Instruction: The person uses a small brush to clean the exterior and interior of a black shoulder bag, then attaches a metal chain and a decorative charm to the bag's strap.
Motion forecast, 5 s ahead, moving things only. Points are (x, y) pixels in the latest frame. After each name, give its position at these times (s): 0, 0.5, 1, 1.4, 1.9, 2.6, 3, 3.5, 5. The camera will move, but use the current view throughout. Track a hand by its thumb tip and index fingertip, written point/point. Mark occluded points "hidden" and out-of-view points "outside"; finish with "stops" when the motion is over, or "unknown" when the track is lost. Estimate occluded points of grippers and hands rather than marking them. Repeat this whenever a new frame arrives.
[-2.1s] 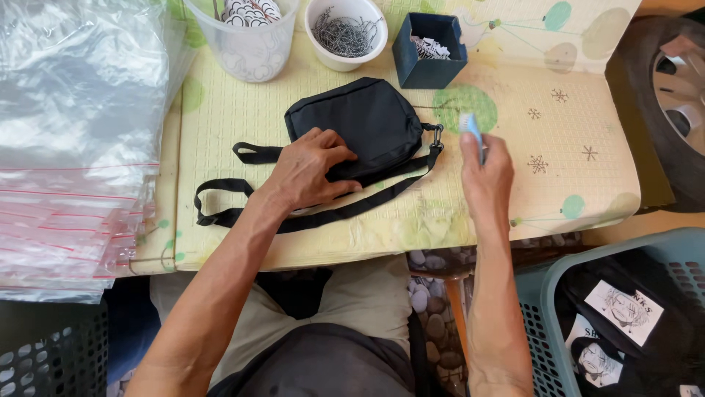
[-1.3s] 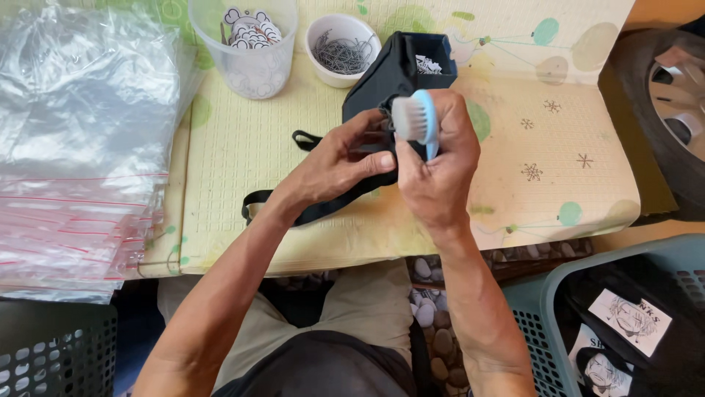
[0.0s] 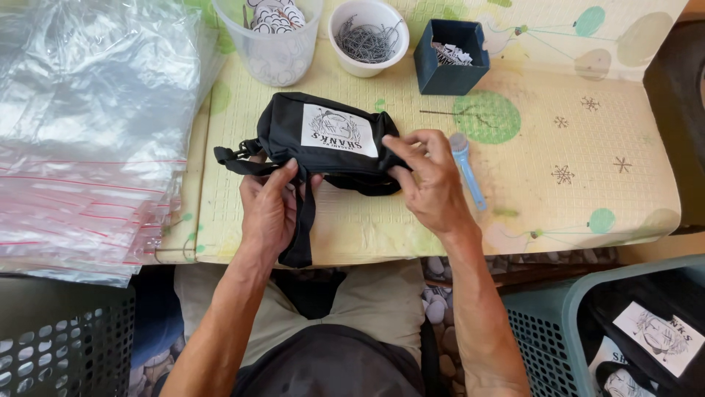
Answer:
black shoulder bag with white patch: (328, 139) (338, 137) (345, 139) (340, 140) (344, 133) (343, 130) (347, 131) (345, 128) (340, 130)
left hand: (296, 167)/(286, 155) (272, 174)/(240, 128) (261, 164)/(268, 136) (270, 181)/(281, 160) (358, 153)/(351, 154) (357, 137)/(355, 139) (363, 141)/(359, 142) (362, 143)/(360, 143) (360, 147)/(360, 147)
right hand: (391, 167)/(384, 140) (405, 133)/(401, 134) (404, 127)/(399, 118) (396, 151)/(398, 119) (395, 182)/(395, 180) (335, 231)/(335, 215) (407, 170)/(431, 162) (441, 158)/(447, 154) (390, 166)/(387, 164)

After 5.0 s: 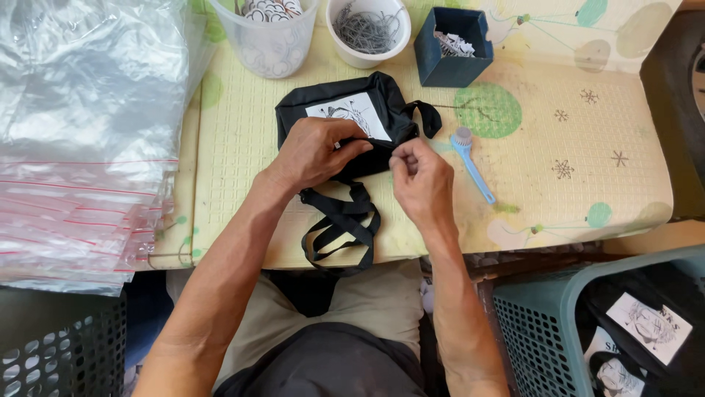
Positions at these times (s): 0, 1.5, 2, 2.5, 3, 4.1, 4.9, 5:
left hand: (367, 142)/(366, 141) (364, 142)/(362, 141) (364, 141)/(363, 141) (364, 146)/(364, 148) (366, 144)/(366, 141) (363, 150)/(363, 146) (366, 159)/(364, 157) (365, 161)/(363, 158)
right hand: (397, 162)/(395, 160) (391, 149)/(394, 155) (367, 171)/(366, 172) (379, 166)/(384, 172) (368, 191)/(374, 180) (364, 211)/(380, 206) (413, 153)/(405, 152) (416, 152)/(416, 146)

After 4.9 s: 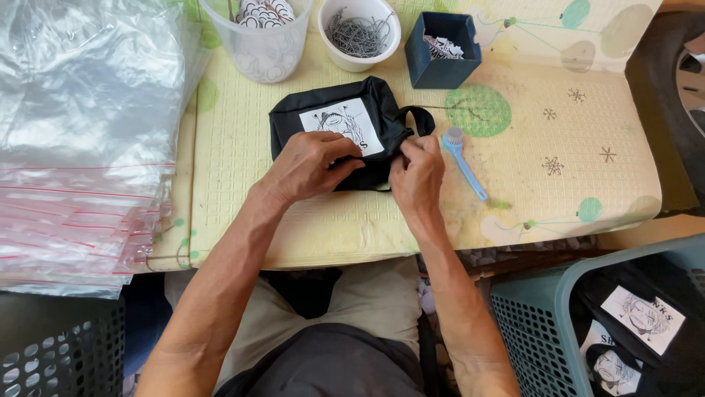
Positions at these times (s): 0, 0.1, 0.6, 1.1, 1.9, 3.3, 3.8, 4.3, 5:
left hand: (358, 161)/(356, 159) (357, 162)/(355, 160) (355, 165)/(354, 160) (295, 177)/(294, 167) (295, 153)/(291, 159) (281, 183)/(293, 162) (285, 175)/(290, 164) (300, 175)/(297, 160) (339, 171)/(330, 177)
right hand: (405, 155)/(397, 153) (408, 153)/(407, 148) (406, 153)/(409, 154) (320, 186)/(322, 187) (295, 182)/(303, 176) (291, 176)/(294, 178) (324, 184)/(325, 189) (381, 170)/(398, 170) (401, 163)/(412, 156)

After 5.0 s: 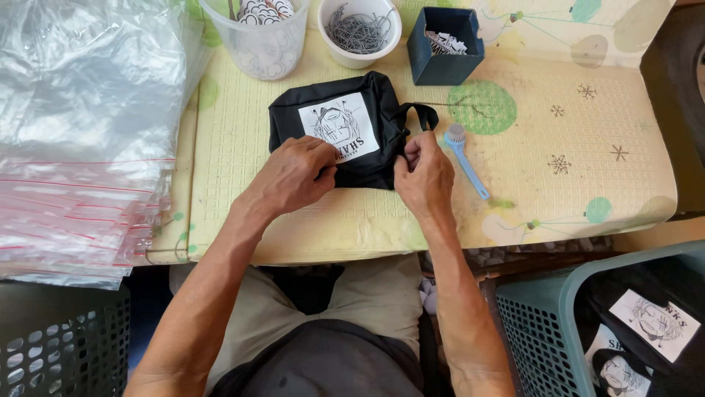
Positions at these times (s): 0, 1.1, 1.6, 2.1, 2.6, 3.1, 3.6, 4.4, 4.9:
left hand: (335, 168)/(326, 174) (331, 153)/(328, 155) (329, 155)/(332, 155) (334, 172)/(334, 166) (326, 166)/(328, 172) (344, 180)/(341, 169) (366, 158)/(360, 162) (368, 171)/(365, 170) (369, 171)/(367, 174)
right hand: (400, 161)/(411, 153) (350, 171)/(356, 176) (343, 169)/(353, 169) (352, 174)/(360, 173) (391, 166)/(401, 170) (399, 155)/(407, 156) (393, 161)/(408, 157) (397, 149)/(396, 146) (400, 150)/(402, 148)

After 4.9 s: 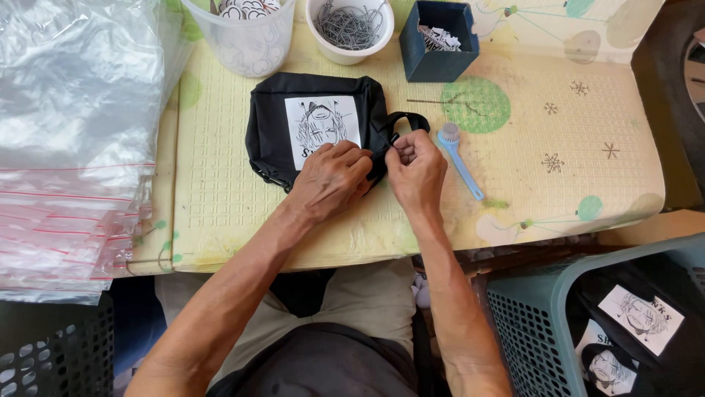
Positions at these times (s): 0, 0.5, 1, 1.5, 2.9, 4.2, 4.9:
black shoulder bag with white patch: (319, 130) (321, 133) (321, 132) (323, 138) (329, 141) (321, 149) (321, 149)
left hand: (362, 174)/(361, 177) (360, 171)/(358, 170) (357, 172)/(362, 174) (373, 172)/(371, 159) (346, 163)/(320, 103) (351, 168)/(324, 117) (349, 165)/(322, 116)
right hand: (394, 151)/(396, 149) (380, 160)/(387, 162) (392, 157)/(397, 163) (401, 145)/(401, 136) (337, 142)/(358, 105) (400, 28)/(394, 31) (384, 24)/(381, 25)

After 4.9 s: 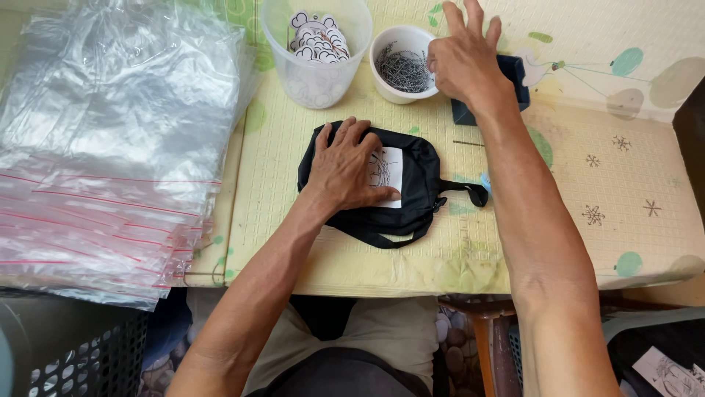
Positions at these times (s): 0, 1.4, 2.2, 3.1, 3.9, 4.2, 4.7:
thin metal ball chain: (428, 68) (403, 145) (407, 156) (397, 151) (392, 146) stops
left hand: (396, 200)/(376, 152) (377, 131)/(384, 135) (412, 164)/(408, 164) (397, 144)/(388, 118) (380, 130)/(367, 105) (380, 130)/(365, 105) (375, 128)/(361, 102)
right hand: (441, 71)/(438, 73) (422, 154)/(417, 147) (413, 144)/(412, 143) (403, 155)/(401, 150) (405, 159)/(399, 149) stops

